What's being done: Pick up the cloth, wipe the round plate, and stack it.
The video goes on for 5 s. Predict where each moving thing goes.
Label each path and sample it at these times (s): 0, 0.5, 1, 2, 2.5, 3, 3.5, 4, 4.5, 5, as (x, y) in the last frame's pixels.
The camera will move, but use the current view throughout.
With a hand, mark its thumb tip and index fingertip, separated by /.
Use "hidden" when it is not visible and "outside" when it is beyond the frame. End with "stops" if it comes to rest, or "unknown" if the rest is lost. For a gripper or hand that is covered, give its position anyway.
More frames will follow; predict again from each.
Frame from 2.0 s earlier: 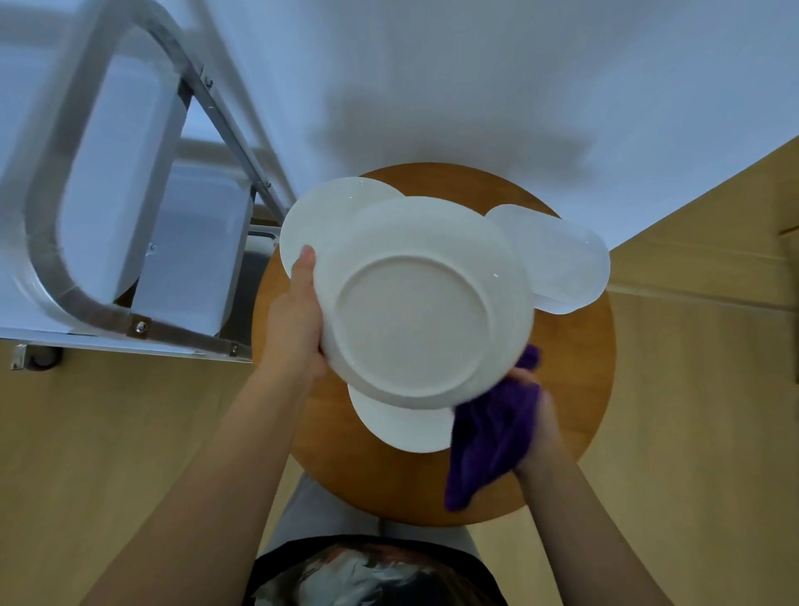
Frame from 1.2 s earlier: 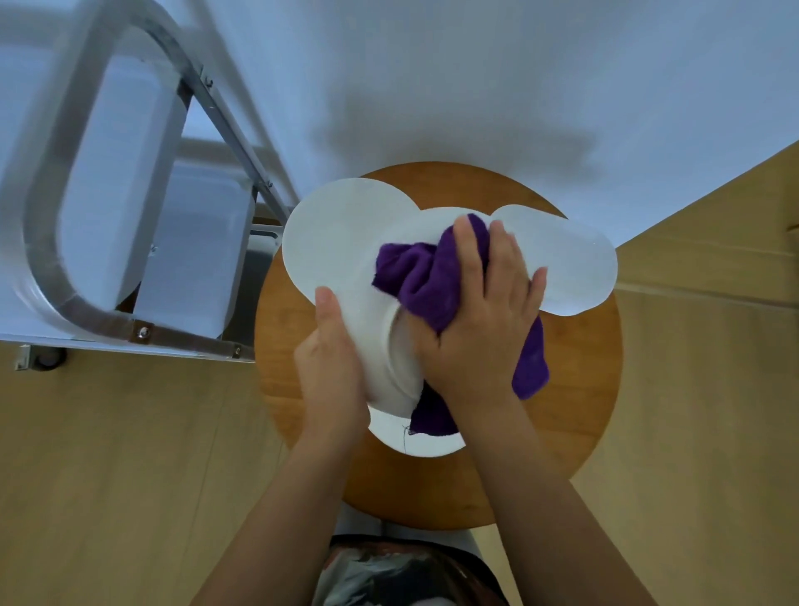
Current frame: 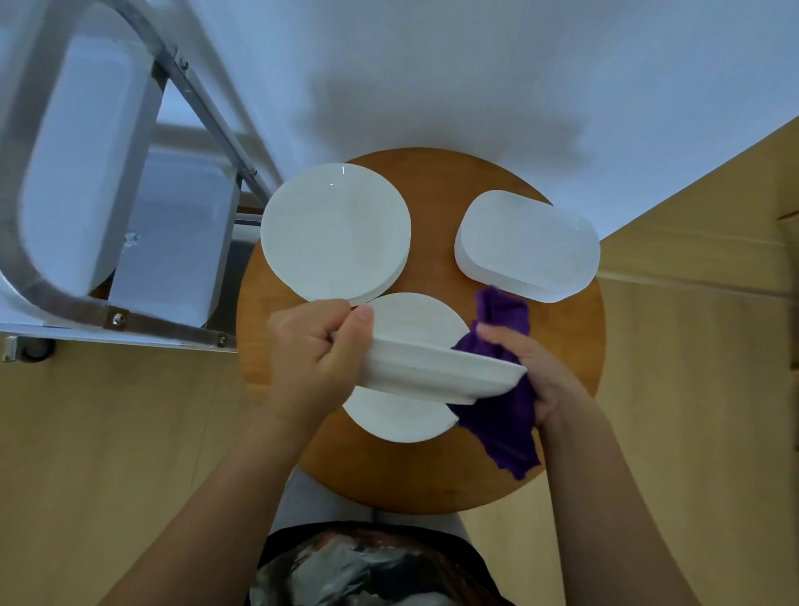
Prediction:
purple cloth: (502, 394) (529, 357) (486, 362) (392, 253) (400, 237) (396, 246) (395, 239) (417, 243) (370, 284) (466, 290)
round white plate: (431, 371) (423, 367) (408, 372) (409, 392) stops
round white plate: (336, 232) (336, 232) (336, 232) (336, 232) (332, 229) (329, 231) (321, 221) (347, 223) (356, 244) (388, 311)
left hand: (357, 297)/(352, 346) (343, 358)/(365, 361) (328, 371)/(327, 363) (287, 252)/(276, 263) (277, 254)/(273, 268) (274, 255)/(265, 271) (254, 190)/(278, 202) (273, 203)/(301, 213) (265, 214)/(304, 232) (307, 247)/(331, 272)
right hand: (468, 335)/(461, 352) (497, 375)/(510, 355) (475, 367)/(478, 350) (379, 207)/(405, 213) (414, 211)/(409, 206) (403, 224)/(404, 225) (405, 218)/(404, 222) (374, 180)/(433, 189) (305, 287)/(298, 260) (481, 262)/(463, 270)

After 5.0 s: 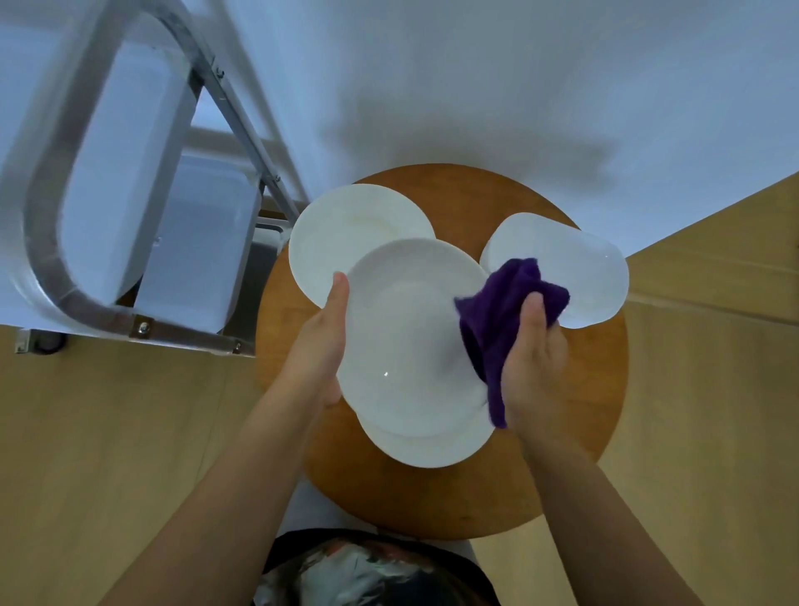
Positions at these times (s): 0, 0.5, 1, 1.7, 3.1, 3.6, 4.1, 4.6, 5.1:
purple cloth: (502, 322) (415, 336) (445, 298) (407, 395) (444, 341) (494, 287) (494, 296) (462, 329) (563, 290)
round white plate: (418, 337) (433, 404) (418, 320) (420, 339) (390, 347) (410, 261) (433, 321) (456, 290) (422, 341)
left hand: (341, 269)/(363, 295) (371, 271)/(388, 309) (333, 257)/(360, 276) (337, 242)/(369, 264) (344, 265)/(345, 326) (307, 262)/(342, 270) (358, 259)/(379, 256) (402, 279)/(436, 288) (334, 317)/(369, 295)
right hand: (519, 295)/(500, 301) (394, 369)/(356, 334) (449, 331)/(458, 283) (416, 425)/(414, 390) (421, 383)/(430, 253) (492, 286)/(500, 250) (494, 290)/(511, 259) (439, 321)/(449, 340) (560, 282)/(588, 270)

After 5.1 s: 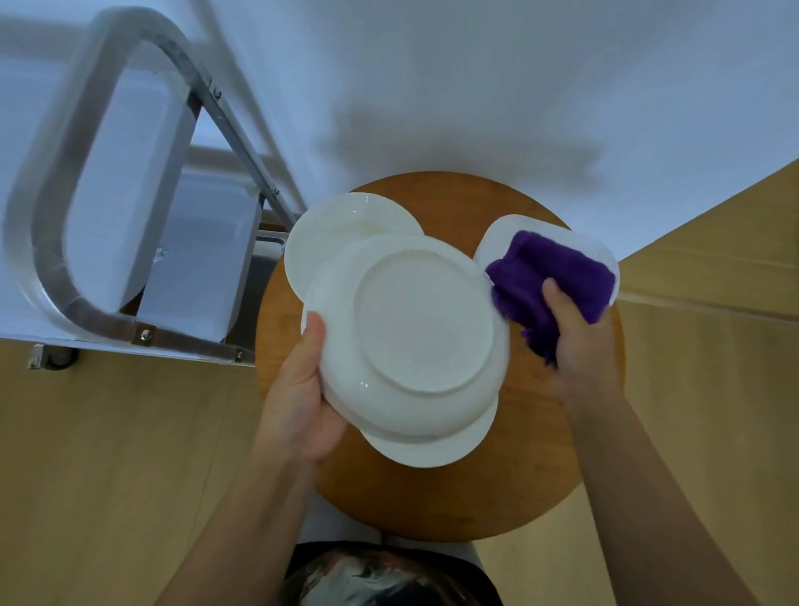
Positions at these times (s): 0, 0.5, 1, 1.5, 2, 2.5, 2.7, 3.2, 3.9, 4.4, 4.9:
purple cloth: (547, 285) (417, 371) (506, 359) (547, 422) (526, 401) (510, 369) (523, 364) (453, 327) (382, 271) (427, 255) (410, 267)
round white plate: (407, 336) (379, 324) (403, 313) (443, 393) (433, 401) (422, 391) (419, 399) stops
round white plate: (343, 237) (343, 237) (343, 237) (343, 237) (343, 237) (343, 237) (343, 237) (343, 237) (343, 237) (259, 157) (262, 168)
left hand: (321, 314)/(357, 295) (331, 293)/(341, 289) (383, 323)/(393, 315) (463, 502)/(453, 454) (357, 380)/(353, 370) (345, 373)/(345, 373) (345, 374)/(347, 376) (350, 315)/(357, 325) (308, 251)/(282, 242) (296, 224)/(299, 210) (285, 215)/(302, 224)
right hand: (542, 277)/(571, 265) (405, 406)/(415, 352) (514, 337)/(514, 332) (509, 414)/(507, 398) (489, 400)/(496, 378) (482, 382)/(517, 361) (506, 365)/(543, 352) (451, 310)/(471, 291) (386, 243)/(400, 231) (437, 239)/(448, 237) (391, 261)/(428, 252)

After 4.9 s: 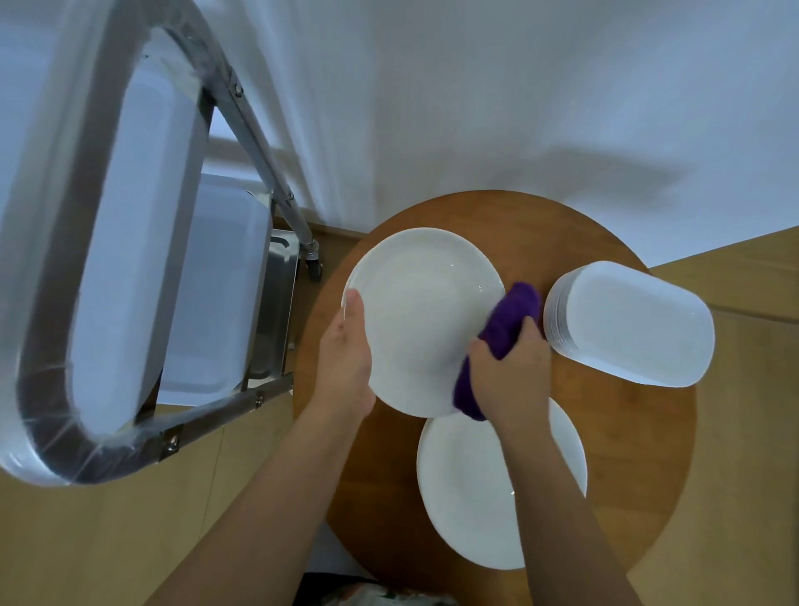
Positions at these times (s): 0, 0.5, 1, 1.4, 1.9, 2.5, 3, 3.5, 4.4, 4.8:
purple cloth: (499, 337) (535, 295) (517, 419) (575, 556) (534, 448) (618, 399) (533, 509) outside (700, 479) (673, 472)
round white plate: (424, 322) (502, 360) (583, 434) (578, 506) (612, 501) (605, 478) (597, 455) (624, 527) (628, 553) (599, 454)
left hand: (354, 282)/(370, 286) (406, 303)/(431, 311) (469, 362)/(504, 376) (487, 414)/(502, 404) (514, 404)/(534, 412) (491, 400)/(501, 397) (474, 401)/(501, 408) (461, 408)/(480, 397) (552, 432)/(545, 479) (473, 422)/(505, 435)
right hand: (479, 333)/(517, 315) (490, 302)/(526, 259) (487, 481)/(454, 416) outside/(557, 601) (515, 534)/(499, 447) (595, 457)/(586, 376) (501, 558)/(521, 519) outside/(723, 500) (685, 502)/(659, 385) (714, 420)/(696, 394)

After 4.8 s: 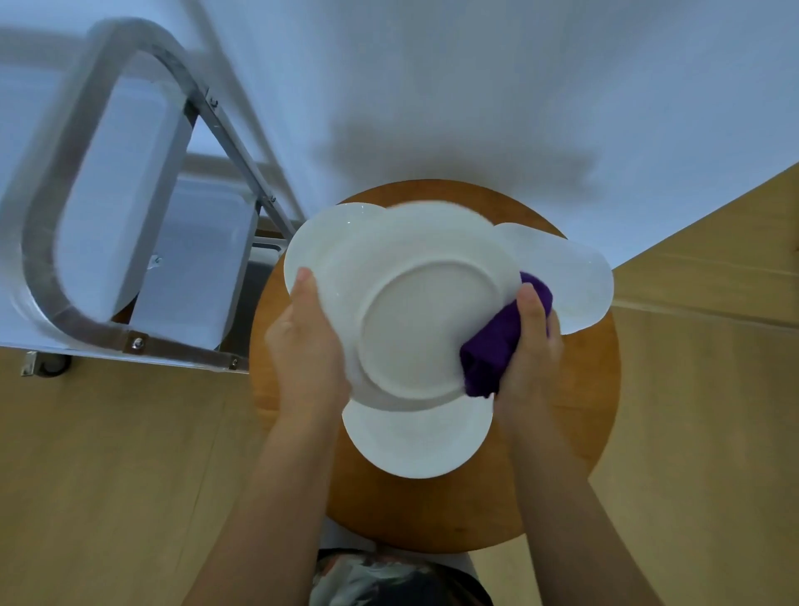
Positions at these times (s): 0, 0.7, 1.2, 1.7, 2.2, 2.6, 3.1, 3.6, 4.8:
purple cloth: (502, 340) (503, 318) (434, 354) (433, 316) (503, 374) (539, 415) (530, 445) (509, 411) (401, 300)
round white plate: (418, 306) (420, 344) (404, 313) (399, 346) (405, 352) (443, 364) (433, 391) (416, 396) (413, 429)
left hand: (305, 262)/(339, 283) (375, 282)/(390, 271) (378, 283)/(385, 288) (395, 324)/(406, 304) (404, 357)/(415, 332) (468, 422)/(486, 374) (356, 388)/(350, 384) (337, 398)/(339, 402) (302, 287)/(298, 304)
right hand: (517, 287)/(519, 279) (492, 287)/(494, 271) (413, 368)/(431, 312) (421, 310)/(416, 263) (511, 348)/(504, 344) (506, 335)/(498, 339) (496, 405)/(494, 389) (486, 394)/(504, 382) (404, 286)/(419, 272)

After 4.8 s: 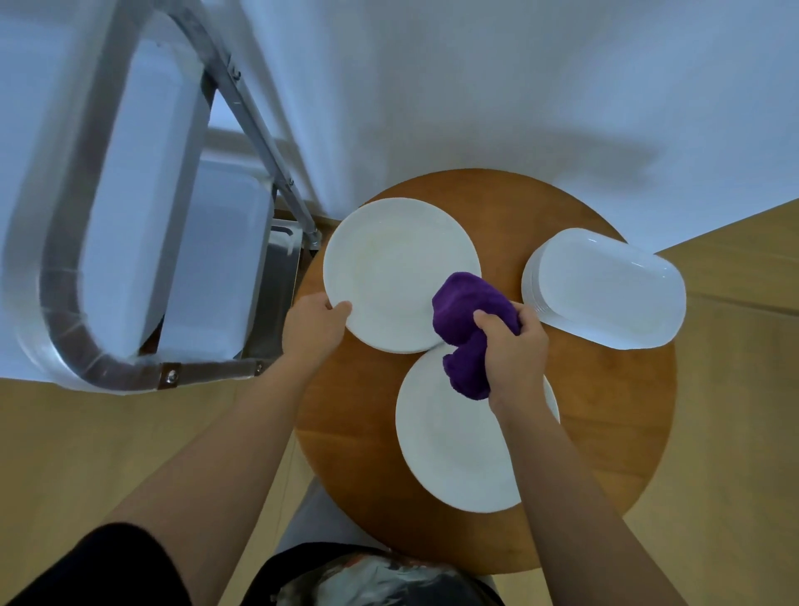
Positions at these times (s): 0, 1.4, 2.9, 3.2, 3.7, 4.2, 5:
purple cloth: (471, 327) (420, 307) (581, 377) (524, 429) (604, 451) (652, 420) (579, 391)
round white plate: (402, 274) (468, 319) (517, 372) (504, 350) (519, 353) (459, 378) (485, 362)
left hand: (345, 300)/(342, 320) (371, 287)/(401, 280) (422, 356)/(452, 336) (414, 334)/(442, 330) (466, 315)/(450, 297) (363, 320)/(386, 371) (368, 322)/(407, 387)
right hand: (476, 311)/(491, 295) (380, 332)/(381, 286) (528, 389)/(580, 335) (471, 457)/(498, 388) (535, 465)/(571, 402) (614, 416)/(645, 387) (550, 397)/(598, 290)

